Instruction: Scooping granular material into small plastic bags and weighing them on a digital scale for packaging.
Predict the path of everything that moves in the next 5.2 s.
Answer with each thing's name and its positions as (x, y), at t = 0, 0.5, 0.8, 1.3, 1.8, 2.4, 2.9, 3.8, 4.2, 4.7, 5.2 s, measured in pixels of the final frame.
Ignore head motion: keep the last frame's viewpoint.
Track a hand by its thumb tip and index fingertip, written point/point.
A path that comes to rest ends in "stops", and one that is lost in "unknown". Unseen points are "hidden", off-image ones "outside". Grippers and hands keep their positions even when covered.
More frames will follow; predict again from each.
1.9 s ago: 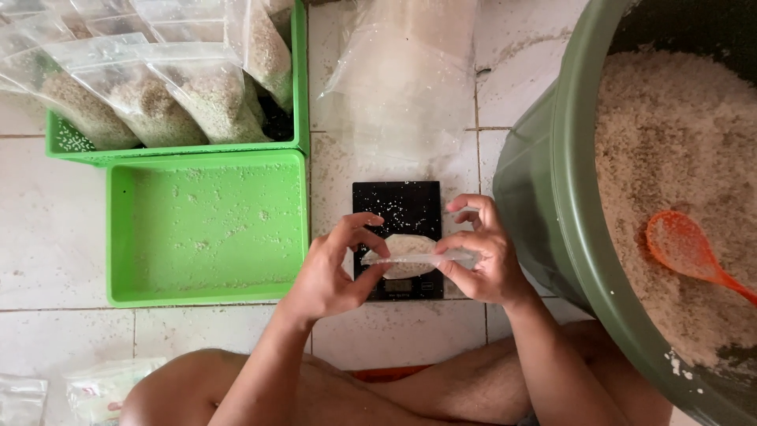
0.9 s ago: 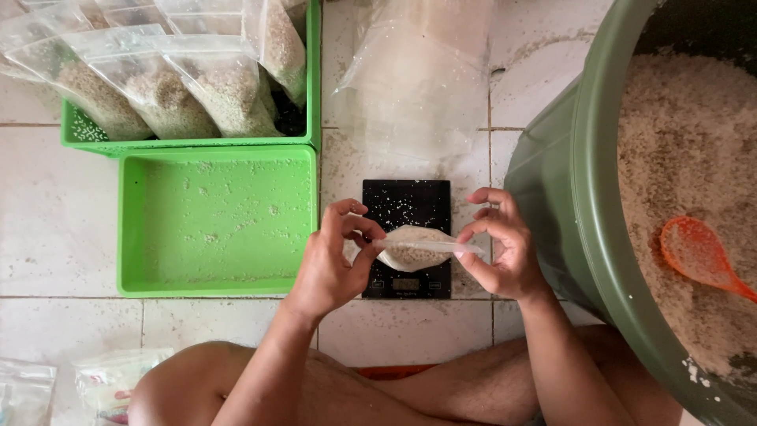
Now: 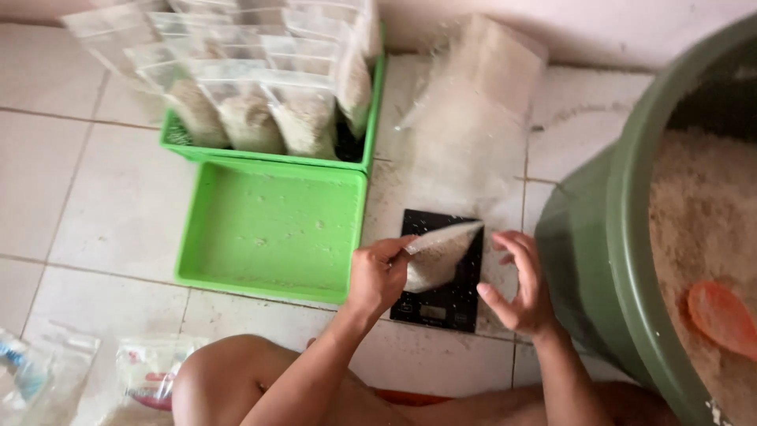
filled clear zip bag of grains: (438, 254) (311, 116) (321, 108) (325, 100) (334, 97) (342, 116) (351, 104) (348, 116) stops
clear plastic zip bag: hidden hidden hidden hidden hidden hidden hidden hidden hidden (458, 171) (441, 223)
left hand: (408, 251)/(417, 242) (291, 143)/(280, 121) (347, 141)/(298, 130) (343, 139)/(314, 124) (350, 132)/(323, 119) (359, 140)/(315, 118) (351, 131)/(332, 110) (469, 161)/(453, 132) (469, 150)/(444, 123) (436, 147)/(429, 142) (411, 191)/(404, 193)
right hand: (478, 285)/(495, 234) (472, 282)/(491, 235) (463, 286)/(483, 237) (448, 296)/(460, 249) (447, 296)/(457, 250) (447, 295)/(458, 249) (448, 293)/(460, 247) (449, 286)/(460, 245) (448, 288)/(459, 244) (458, 279)/(472, 240) (467, 318)/(505, 261)

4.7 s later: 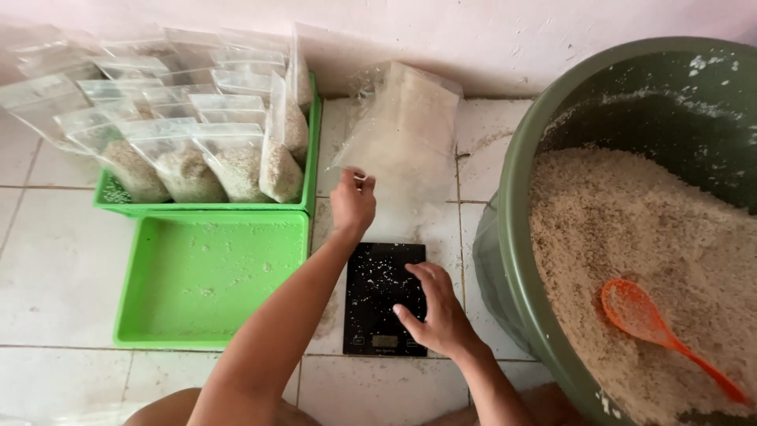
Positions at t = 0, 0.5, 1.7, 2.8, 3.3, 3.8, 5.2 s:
clear plastic zip bag: (394, 201) (381, 252) (379, 414) outside outside outside (644, 254)
orange plastic spoon: (659, 331) (659, 331) (659, 331) (659, 331) (659, 331) (659, 331) outside
left hand: (370, 181)/(363, 177) (348, 225)/(343, 227) outside/(310, 398) outside outside outside (633, 315)/(632, 192)
right hand: (398, 306)/(409, 266) (406, 344)/(437, 283) outside outside outside (718, 368)/(735, 363) outside

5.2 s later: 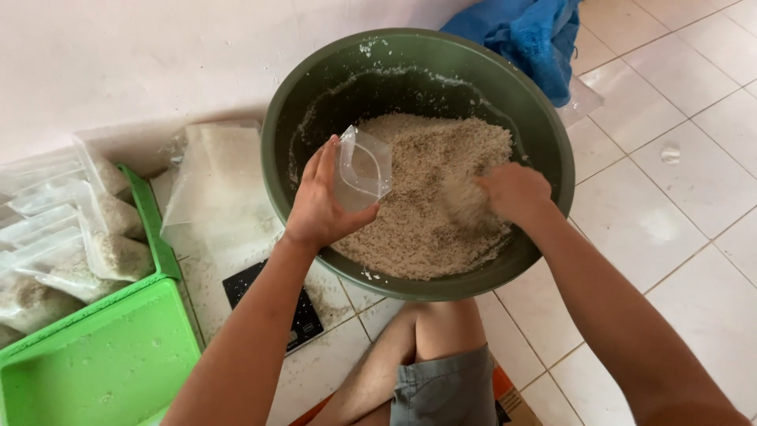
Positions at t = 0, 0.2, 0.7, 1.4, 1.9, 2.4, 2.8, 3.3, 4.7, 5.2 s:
clear plastic zip bag: (361, 173) (360, 172) (359, 170) (389, 168) (382, 168) (383, 169) (388, 171) (389, 166) (386, 163) (383, 160)
orange plastic spoon: (473, 196) (464, 192) (424, 218) (454, 168) (422, 161) (403, 226) (431, 214) (405, 173) (429, 158) (435, 151)
left hand: (378, 211)/(333, 141) (379, 210)/(332, 140) (378, 209)/(334, 141) (398, 215)/(357, 131) (389, 210)/(351, 132) (394, 214)/(362, 145) (393, 212)/(360, 141) (392, 203)/(345, 130) (393, 199)/(345, 125) (390, 193)/(339, 123)
right hand: (493, 193)/(503, 202) (485, 192)/(497, 200) (440, 208)/(460, 216) (479, 186)/(487, 194) (449, 175)/(462, 182) (426, 218)/(444, 232) (459, 207)/(478, 217) (447, 182)/(456, 185) (466, 177)/(473, 173) (473, 169)/(481, 175)

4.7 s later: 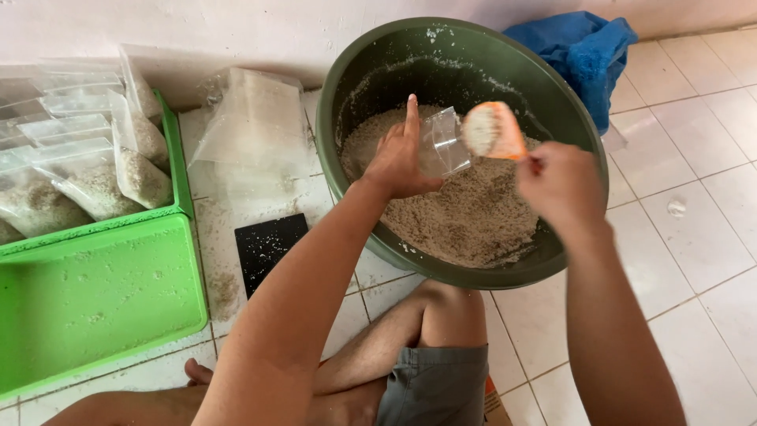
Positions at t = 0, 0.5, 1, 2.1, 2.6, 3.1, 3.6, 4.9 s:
orange plastic spoon: (503, 137) (509, 134) (455, 216) (455, 141) (468, 158) (476, 178) (473, 137) (506, 136)
right hand: (521, 169)/(526, 169) (528, 164)/(531, 173) (476, 217)/(490, 231) (482, 170)/(487, 179) (493, 183)/(497, 192) (500, 190)/(503, 201) (496, 164)/(501, 166) (533, 164)/(536, 164)

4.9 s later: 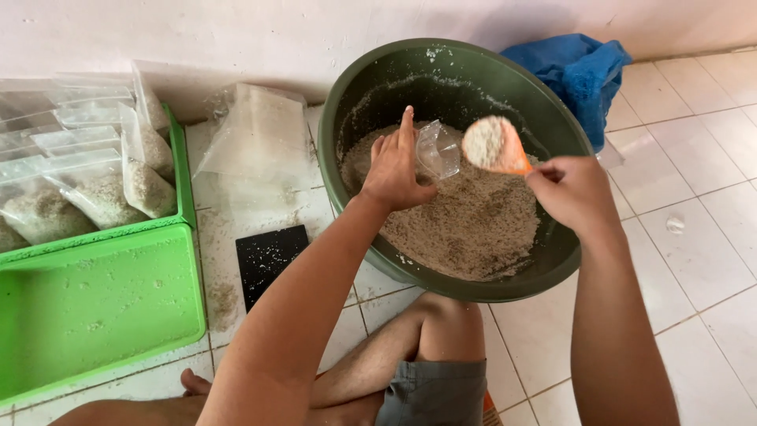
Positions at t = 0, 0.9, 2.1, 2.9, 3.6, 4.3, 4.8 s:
clear plastic zip bag: (434, 153) (410, 142) (388, 162) (392, 172) stops
orange plastic spoon: (504, 151) (457, 204) (441, 217) (469, 219) (461, 114) (436, 125) (433, 135)
left hand: (429, 186)/(406, 109) (410, 171)/(377, 95) (399, 181)/(390, 152) (403, 213)/(315, 155) (324, 336)/(316, 321) (328, 339)/(319, 326) (365, 287)/(345, 271)
right hand: (530, 179)/(533, 179) (480, 216)/(484, 223) (463, 224)/(473, 237) (493, 227)/(506, 239) (494, 147)/(492, 144) (481, 147)/(479, 140) (473, 157)/(471, 157)

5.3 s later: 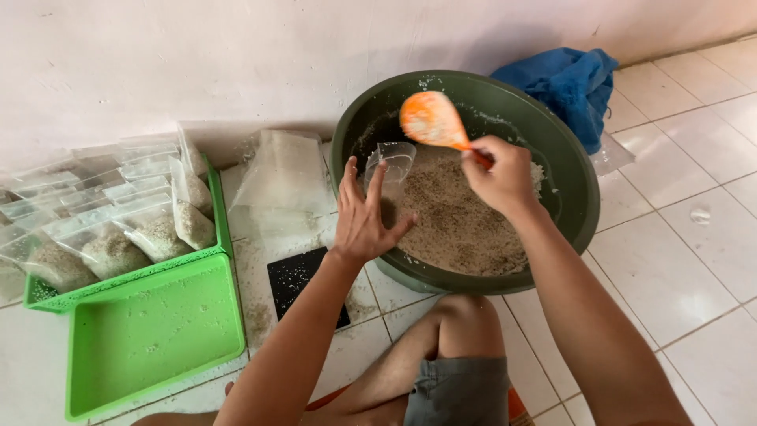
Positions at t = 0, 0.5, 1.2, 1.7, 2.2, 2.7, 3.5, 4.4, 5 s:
clear plastic zip bag: (390, 175) (384, 178) (382, 180) (387, 181) (386, 178) (386, 177) (385, 182) (385, 190) (391, 186)
orange plastic spoon: (442, 128) (440, 203) (425, 134) (416, 138) (451, 120) (442, 220) (425, 137) (433, 229) (439, 228)
left hand: (420, 215)/(383, 159) (415, 218)/(376, 165) (410, 218)/(365, 161) (412, 218)/(372, 161) (412, 217)/(371, 161) (410, 217)/(370, 161) (410, 218)/(375, 160) (375, 162)/(362, 139) (373, 160)/(379, 159)
right hand: (463, 159)/(465, 153) (460, 205)/(466, 213) (458, 160)/(453, 154) (454, 154)/(450, 150) (471, 150)/(476, 146) (461, 215)/(476, 225) (460, 159)/(458, 150) (456, 228)/(462, 235) (456, 228)/(467, 243)

